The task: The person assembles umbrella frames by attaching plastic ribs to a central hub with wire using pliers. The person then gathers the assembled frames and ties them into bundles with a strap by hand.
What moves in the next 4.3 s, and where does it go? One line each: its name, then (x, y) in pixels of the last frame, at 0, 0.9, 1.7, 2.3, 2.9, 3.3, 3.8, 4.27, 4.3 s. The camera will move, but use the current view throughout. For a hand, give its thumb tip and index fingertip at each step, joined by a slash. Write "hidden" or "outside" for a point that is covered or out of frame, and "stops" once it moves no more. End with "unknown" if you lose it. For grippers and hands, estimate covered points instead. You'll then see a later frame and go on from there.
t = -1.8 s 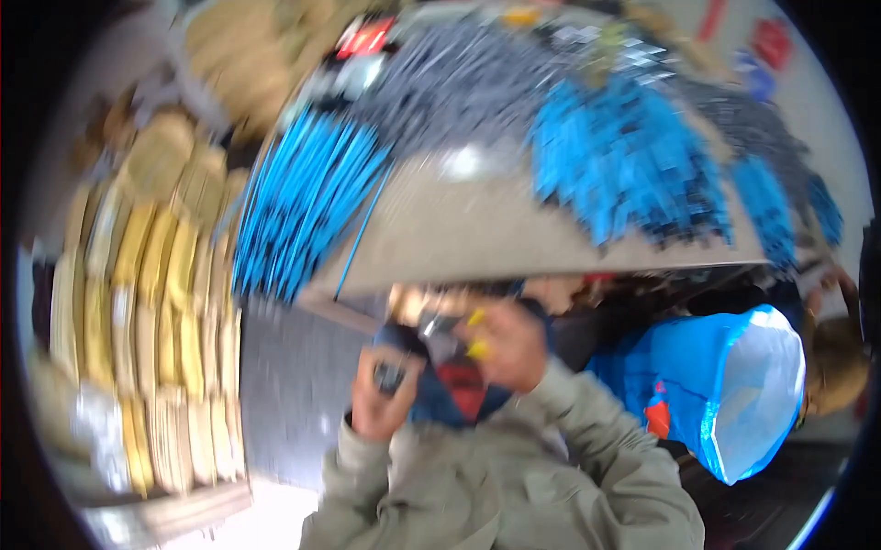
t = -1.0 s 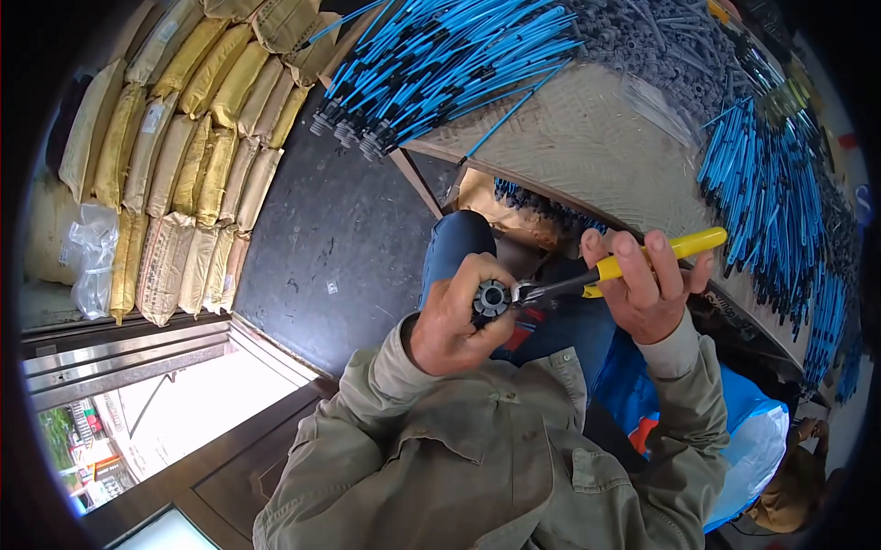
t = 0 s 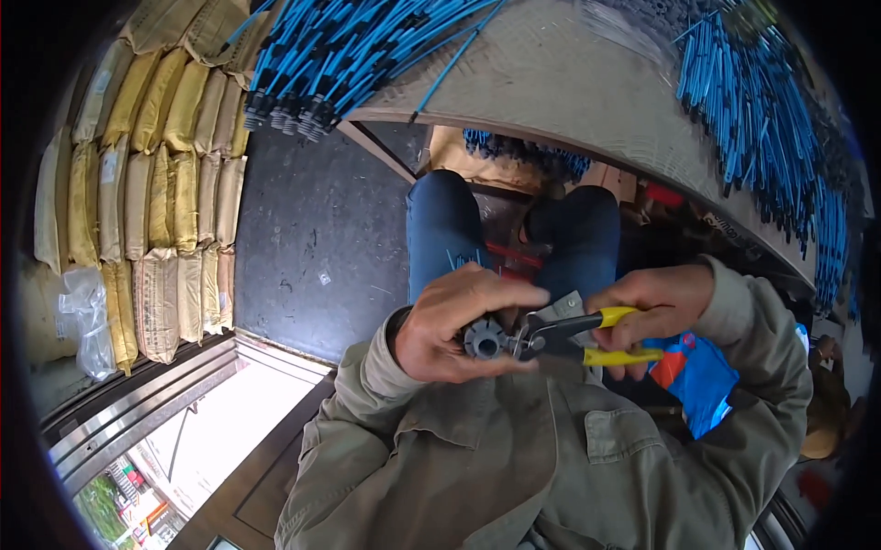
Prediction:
yellow-handled pliers: (578, 337) (579, 323) (576, 289) (540, 239) (572, 250) (565, 269) (565, 337) (558, 336) (558, 342)
blue-ribbed umbrella frame with gray hubs: (485, 337) (486, 313) (492, 298) (466, 285) (432, 296) (436, 295) (460, 330) (451, 321) (452, 324)
left hand: (526, 361)/(530, 302) (517, 383)/(541, 291) (544, 347)/(529, 262) (524, 335)/(500, 230) (489, 291)/(472, 280) (489, 295)/(474, 277) (505, 370)/(493, 291) (489, 377)/(494, 292) (489, 378)/(496, 294)
right hand: (634, 381)/(602, 364) (610, 335)/(596, 289) (592, 295)/(595, 266) (520, 278)/(533, 260) (581, 243)/(583, 231) (549, 248)/(558, 237) (611, 374)/(579, 361) (594, 367)/(565, 320) (599, 388)/(560, 340)

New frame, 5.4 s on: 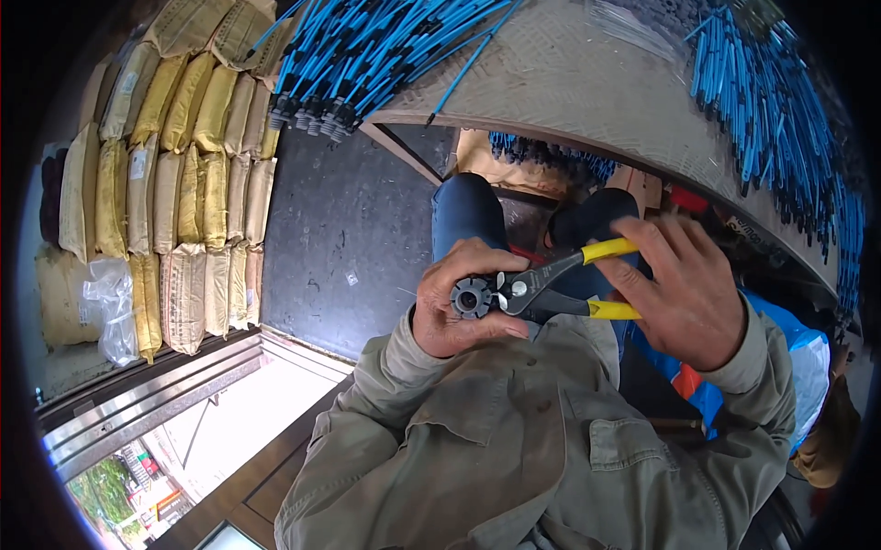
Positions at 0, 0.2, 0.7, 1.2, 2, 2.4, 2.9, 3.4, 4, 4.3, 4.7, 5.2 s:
yellow-handled pliers: (575, 283) (572, 284) (564, 297) (552, 309) (556, 320) (576, 304) (622, 298) (609, 291) (640, 102) stops
blue-ribbed umbrella frame with gray hubs: (472, 297) (467, 289) (459, 290) (464, 284) (469, 294) (480, 287) (508, 303) (506, 286) (427, 283) (470, 300) (480, 299) (487, 257)
left hand: (528, 342)/(519, 264) (524, 330)/(509, 257) (505, 338)/(496, 267) (510, 340)/(505, 268) (492, 365)/(494, 279) (483, 331)/(498, 262) (512, 368)/(544, 280) (527, 343)/(543, 259) (268, 261)/(292, 220) (387, 245)/(409, 224) (425, 255)/(452, 241) (461, 260)/(463, 225)
right hand: (631, 296)/(614, 254) (611, 316)/(619, 281) (581, 333)/(595, 298) (569, 320)/(558, 285) (579, 346)/(561, 306) (595, 320)/(578, 285) (670, 322)/(638, 286) (667, 308)/(633, 279) (593, 179)/(598, 100) (477, 307)/(463, 246) (481, 325)/(470, 275) (496, 259)/(486, 235)

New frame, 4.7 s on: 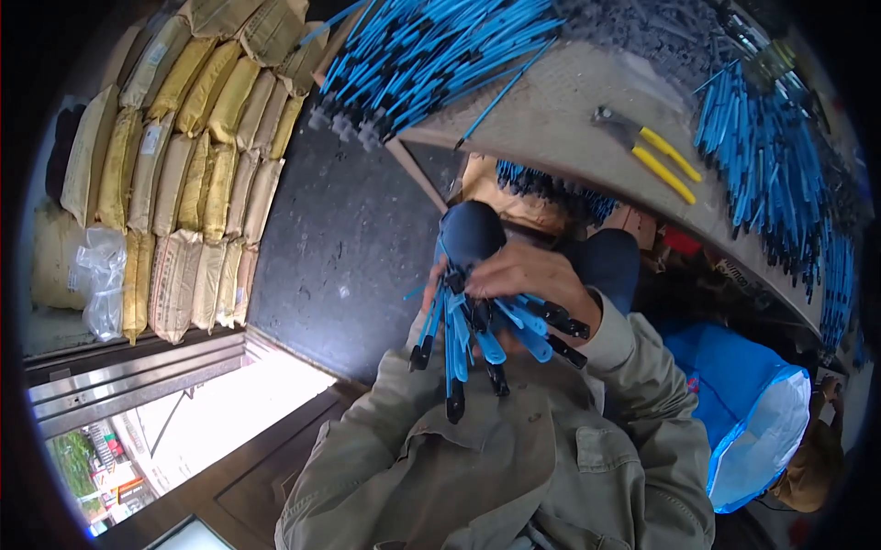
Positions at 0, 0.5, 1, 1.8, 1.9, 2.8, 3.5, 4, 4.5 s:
blue-ribbed umbrella frame with gray hubs: (482, 319) (495, 279) (490, 297) (520, 314) (511, 318) (508, 342) (509, 343) (510, 324) (504, 308)
left hand: (428, 274)/(454, 263) (470, 279)/(474, 247) (453, 291)/(465, 271) (512, 318)/(505, 304) (498, 311)/(494, 306) (497, 324)/(496, 326) (494, 339)/(491, 341) (511, 346)/(504, 329) (487, 313)/(492, 287)
right hand: (489, 339)/(486, 291) (505, 281)/(496, 258) (501, 301)/(500, 284) (523, 322)/(529, 301) (523, 325)/(528, 308) (518, 347)/(525, 339) (530, 330)/(532, 328) (514, 313)/(524, 314) (536, 310)/(529, 249)

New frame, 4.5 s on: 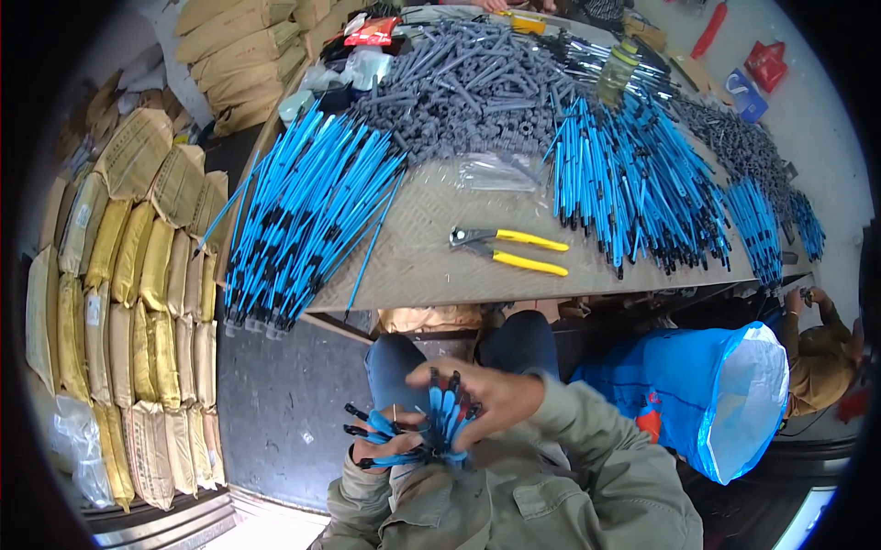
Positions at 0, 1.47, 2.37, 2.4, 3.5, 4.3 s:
blue-ribbed umbrella frame with gray hubs: (427, 434) (442, 430) (454, 447) (453, 446) (441, 453) (439, 449)
left hand: (418, 439)/(415, 418) (440, 446)/(440, 421) (454, 454)/(443, 430) (453, 454)/(442, 430) (439, 463)/(427, 443) (437, 458)/(427, 433)
right hand: (447, 433)/(424, 388) (502, 385)/(441, 397) (457, 445)/(442, 419) (455, 445)/(441, 419) (441, 438)/(447, 434) (449, 454)/(441, 421)

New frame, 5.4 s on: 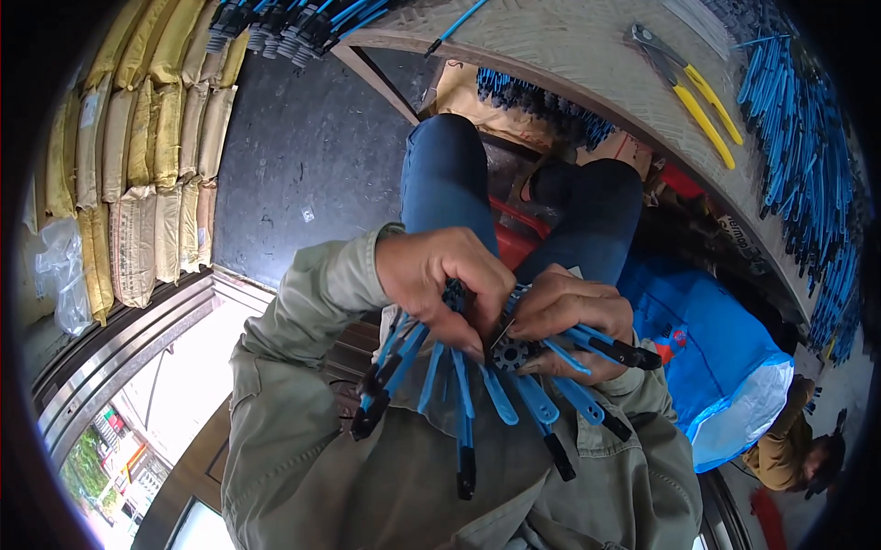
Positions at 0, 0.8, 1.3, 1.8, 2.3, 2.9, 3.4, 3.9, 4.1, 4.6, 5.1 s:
yellow-handled pliers: (687, 89) (687, 89) (687, 89) (687, 89) (687, 89) (687, 89) (687, 89) (687, 89) (687, 89) (723, 102) (625, 271)
blue-ribbed umbrella frame with gray hubs: (498, 357) (495, 358) (484, 247) (519, 274) (471, 310) (480, 333) (477, 334) (480, 315) (485, 280) (518, 264) (495, 305)
left hand: (464, 361)/(474, 345) (468, 322)/(461, 302) (461, 290)/(448, 243) (496, 294)/(511, 252) (481, 337)/(492, 280) (496, 368)/(500, 311) (503, 355)/(503, 311) (518, 335)/(508, 302) (517, 290)/(503, 265) (545, 293)/(550, 257) (523, 325)/(538, 271)
right hand: (522, 377)/(525, 333) (514, 363)/(518, 327) (486, 279)/(503, 241) (507, 312)/(539, 269) (539, 331)/(514, 296) (497, 349)/(494, 334) (498, 343)/(504, 330) (501, 306)/(506, 296) (605, 222)/(615, 220) (710, 137)/(727, 151) (636, 235)/(637, 222)

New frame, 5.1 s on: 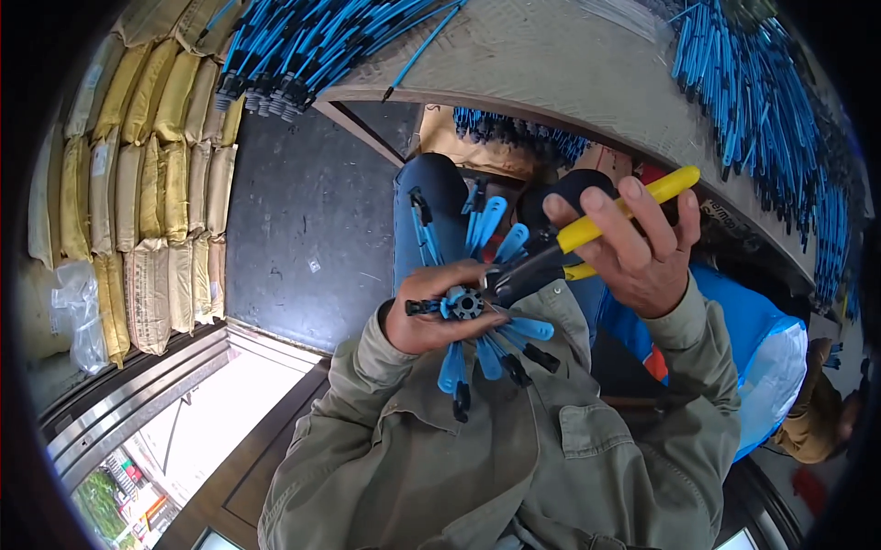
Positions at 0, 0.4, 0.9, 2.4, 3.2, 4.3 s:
yellow-handled pliers: (578, 250) (567, 242) (553, 279) (558, 339) (557, 318) (553, 282)
left hand: (499, 320)/(503, 268) (494, 324)/(501, 270) (490, 332)/(499, 268) (490, 360)/(522, 301) (498, 350)/(519, 289) (509, 328)/(498, 266)
right hand: (584, 217)/(577, 203) (559, 220)/(566, 216) (564, 270)/(566, 257) (607, 397)/(569, 365) (590, 309)/(585, 267) (583, 300)/(595, 271)

